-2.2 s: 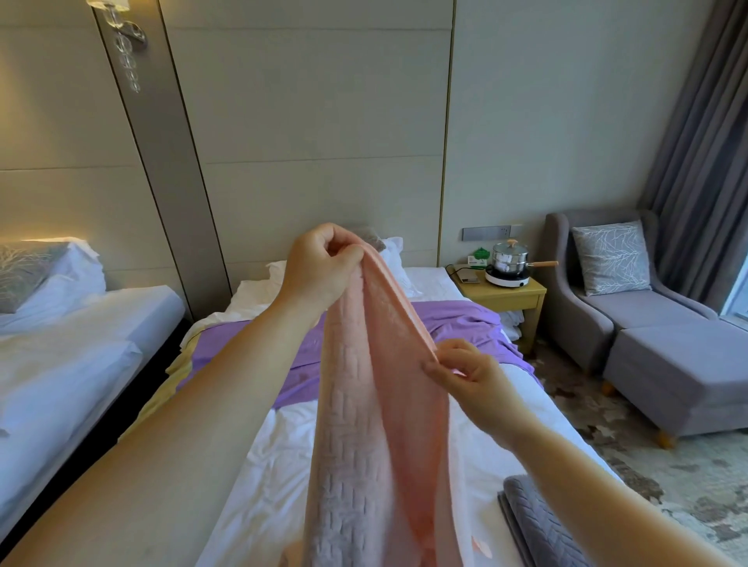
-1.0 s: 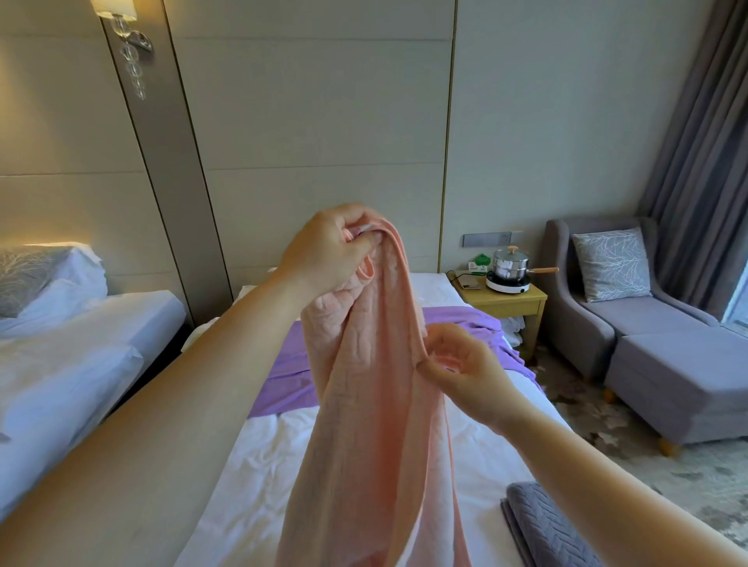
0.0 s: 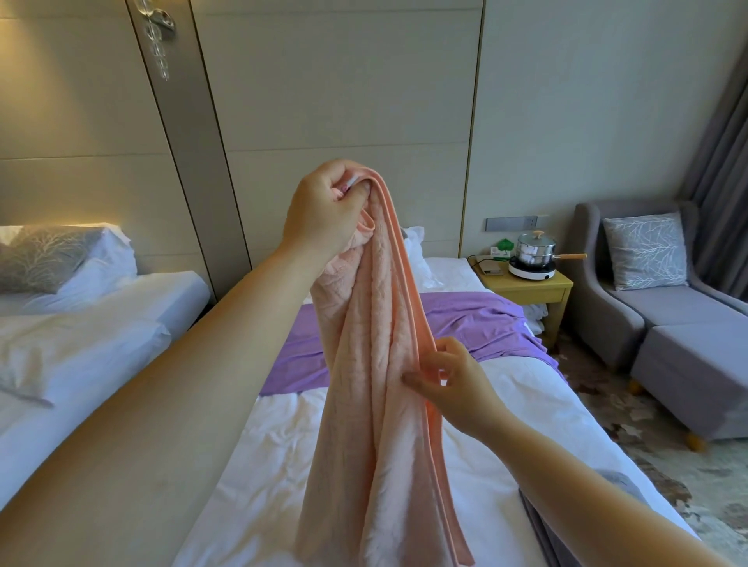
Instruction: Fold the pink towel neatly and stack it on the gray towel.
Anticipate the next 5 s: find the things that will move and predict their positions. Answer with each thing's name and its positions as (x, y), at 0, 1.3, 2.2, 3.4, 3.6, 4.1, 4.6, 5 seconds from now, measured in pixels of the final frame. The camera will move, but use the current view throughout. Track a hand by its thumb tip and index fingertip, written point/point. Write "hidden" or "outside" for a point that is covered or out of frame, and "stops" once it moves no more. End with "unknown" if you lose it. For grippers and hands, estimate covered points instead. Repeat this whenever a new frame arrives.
pink towel: (374, 386) (386, 380) (374, 461) (338, 286) (341, 347) (338, 450) (347, 479) (355, 491)
left hand: (361, 179)/(373, 175) (358, 241)/(358, 244) (294, 374)/(281, 380) (270, 259)/(265, 273) (258, 381)/(246, 401) outside outside outside
right hand: (402, 376)/(416, 382) (479, 364)/(490, 359) (434, 354)/(435, 361) (414, 278)/(412, 275) (422, 400)/(423, 397) outside outside outside

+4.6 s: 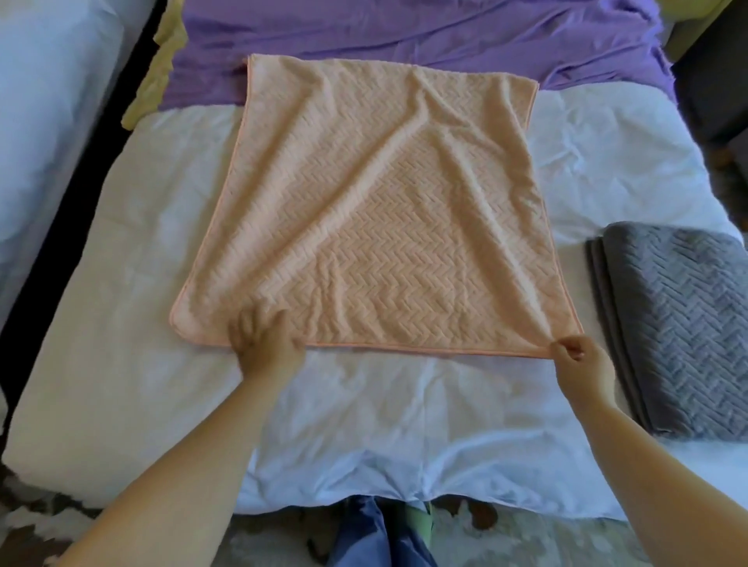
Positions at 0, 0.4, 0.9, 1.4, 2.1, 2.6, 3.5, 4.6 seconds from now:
pink towel: (383, 208) (393, 223) (416, 251) (405, 259) (358, 253) (426, 259) (490, 269) (497, 282)
left hand: (299, 338)/(286, 312) (418, 351)/(430, 338) (417, 385)/(414, 371) (220, 356)/(192, 361) (171, 339)/(166, 344) (353, 283)/(352, 267) (568, 422)/(573, 395) (402, 432)/(392, 423)
right hand: (557, 348)/(554, 345) (579, 375)/(586, 371) (579, 407)/(574, 382) (372, 402)/(377, 381) (313, 398)/(317, 370) (449, 408)/(476, 374) (603, 396)/(614, 394) (583, 387)/(590, 389)

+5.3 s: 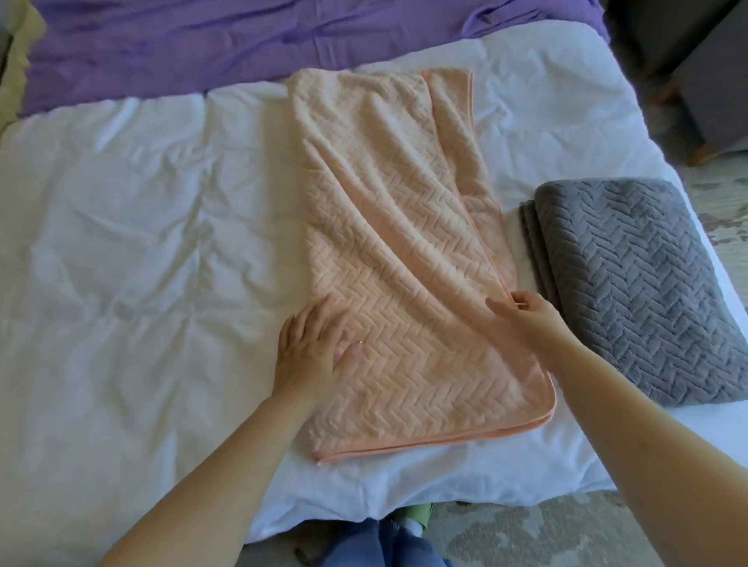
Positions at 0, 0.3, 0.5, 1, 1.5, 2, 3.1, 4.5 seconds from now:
pink towel: (409, 263) (404, 267) (407, 249) (391, 194) (391, 165) (393, 181) (395, 177) (394, 159)
left hand: (357, 344)/(348, 311) (359, 247)/(348, 215) (361, 200)/(347, 176) (341, 93)/(329, 71) (329, 77)/(305, 85) (313, 67)/(295, 81) (329, 71)/(324, 72) (397, 95)/(391, 74)
right hand: (487, 297)/(498, 299) (464, 226)/(469, 237) (451, 182)/(453, 193) (425, 74)/(412, 86) (439, 21)/(434, 33) (443, 73)/(444, 66) (450, 63)/(453, 66) (450, 99)/(461, 111)

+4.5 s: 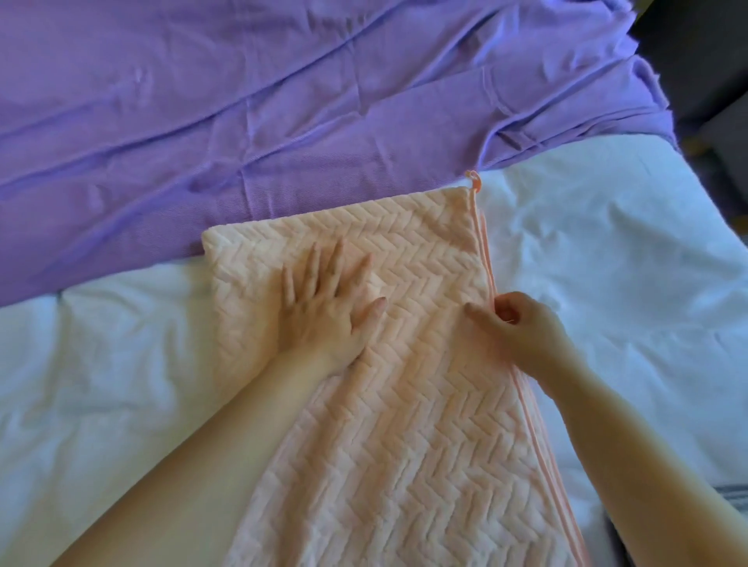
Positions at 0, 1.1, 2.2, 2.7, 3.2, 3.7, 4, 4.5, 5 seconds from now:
pink towel: (380, 415) (399, 470) outside outside outside outside outside outside outside
left hand: (380, 301)/(368, 251) (439, 446)/(431, 382) outside outside outside outside outside outside outside
right hand: (469, 301)/(484, 308) (535, 479)/(534, 479) outside outside outside outside outside outside outside

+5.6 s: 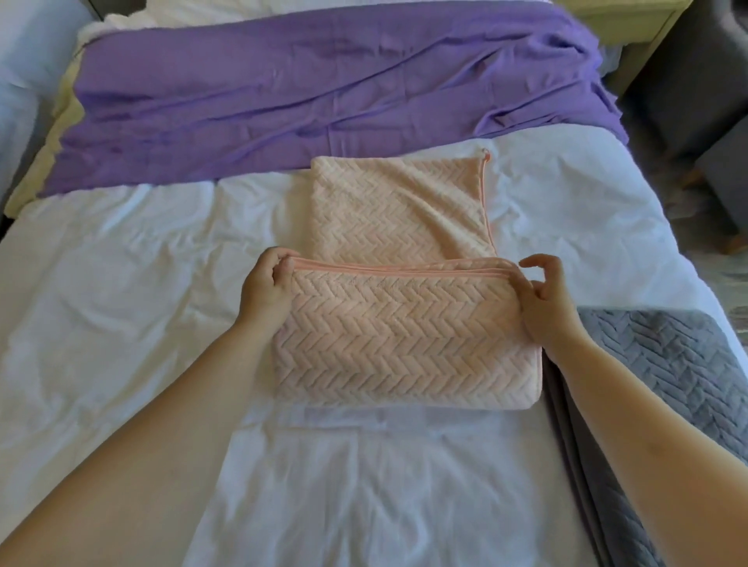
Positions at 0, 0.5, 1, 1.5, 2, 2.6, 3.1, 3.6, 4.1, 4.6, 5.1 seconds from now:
pink towel: (407, 286) (403, 281) (403, 279) (403, 276) (401, 284) (400, 346) (399, 347) (396, 348) (398, 353) (398, 406) (396, 338)
left hand: (287, 259)/(295, 255) (322, 276)/(314, 275) (319, 267)/(322, 272) (309, 272)/(289, 268) (296, 342)/(296, 349) (284, 426)/(258, 415) (367, 420)/(357, 365) (350, 452)/(338, 377) (307, 473)/(315, 405) (246, 424)/(262, 389) (303, 303)/(304, 301)
right hand: (516, 265)/(522, 263) (489, 279)/(493, 279) (471, 276)/(473, 276) (491, 271)/(507, 261) (518, 359)/(521, 364) (526, 440)/(538, 438) (415, 412)/(419, 368) (466, 429)/(479, 371) (487, 486)/(480, 419) (566, 439)/(548, 409) (493, 328)/(497, 312)

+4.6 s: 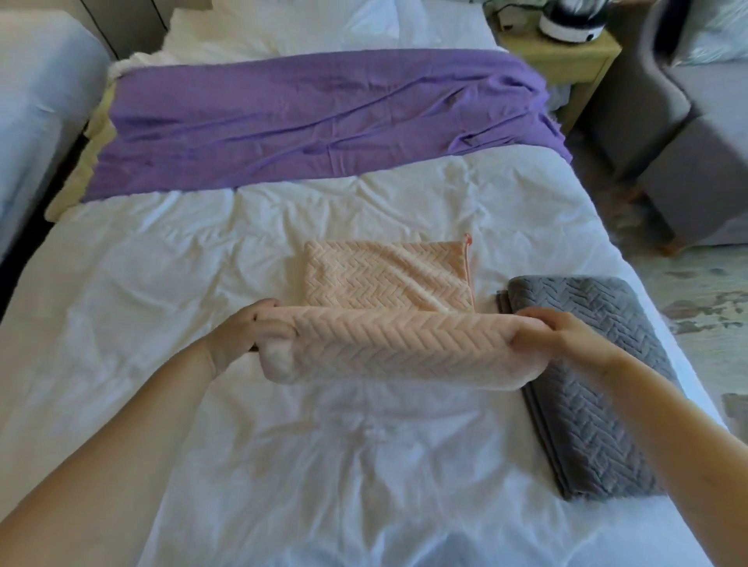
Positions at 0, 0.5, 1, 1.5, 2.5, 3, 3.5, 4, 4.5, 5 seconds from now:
pink towel: (397, 325) (392, 297) (391, 291) (390, 272) (389, 282) (390, 294) (453, 316) (634, 371) (631, 397) (638, 403)
left hand: (294, 333)/(297, 323) (321, 269)/(319, 272) (315, 256)/(315, 264) (365, 261)/(367, 237) (357, 277)/(345, 248) (321, 267)/(308, 289) (371, 278)/(363, 281) (525, 314)/(534, 322) (530, 345)/(480, 321) (639, 331)/(566, 329)
right hand: (509, 338)/(500, 326) (464, 287)/(468, 280) (467, 250)/(466, 267) (424, 251)/(431, 225) (424, 277)/(438, 251) (449, 280)/(463, 301) (558, 309)/(564, 321) outside outside (714, 416)/(704, 421)

